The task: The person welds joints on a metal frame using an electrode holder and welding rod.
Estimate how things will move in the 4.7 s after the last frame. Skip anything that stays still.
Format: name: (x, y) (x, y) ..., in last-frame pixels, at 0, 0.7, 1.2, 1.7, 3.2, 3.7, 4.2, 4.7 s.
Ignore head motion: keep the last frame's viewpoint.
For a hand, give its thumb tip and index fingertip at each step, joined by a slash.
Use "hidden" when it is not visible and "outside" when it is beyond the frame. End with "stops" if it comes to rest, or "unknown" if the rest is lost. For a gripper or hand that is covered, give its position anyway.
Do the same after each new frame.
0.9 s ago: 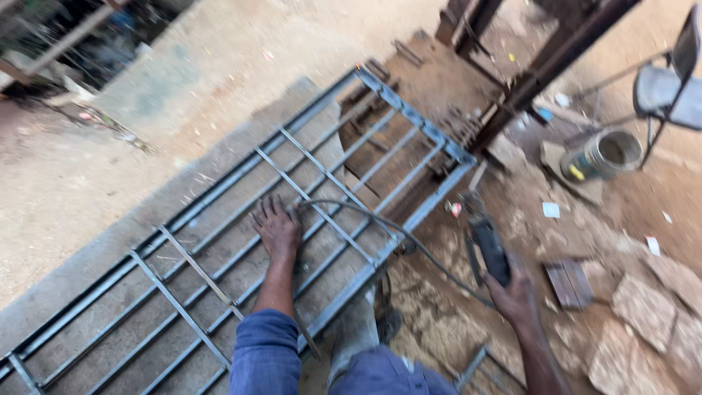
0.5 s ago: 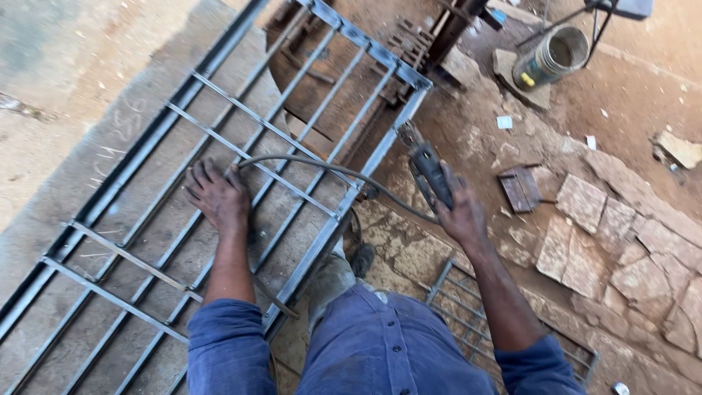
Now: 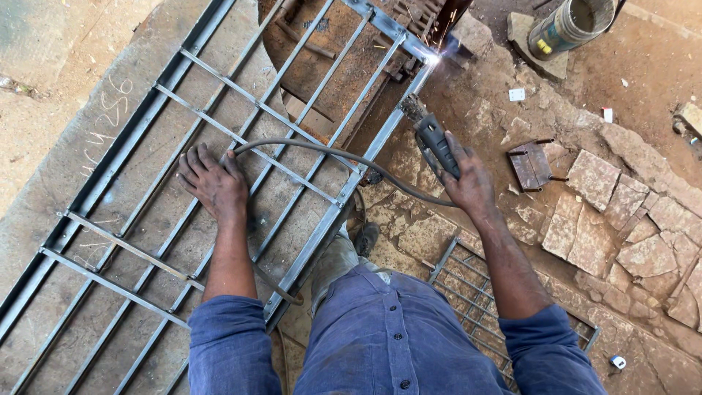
black electrode holder with welding rod: (433, 139) (437, 134) (438, 134) (437, 131) (445, 126) (428, 120) stops
left hand: (230, 150)/(201, 145) (231, 147)/(202, 143) (233, 148)/(206, 144) (237, 157)/(210, 148) (260, 165)/(235, 152) (268, 163)/(241, 148) stops
right hand: (443, 175)/(451, 133) (449, 171)/(455, 130) (450, 170)/(457, 128) (449, 163)/(457, 126) (450, 155)/(460, 118) (441, 153)/(437, 122) (446, 145)/(441, 116) (443, 147)/(438, 114)

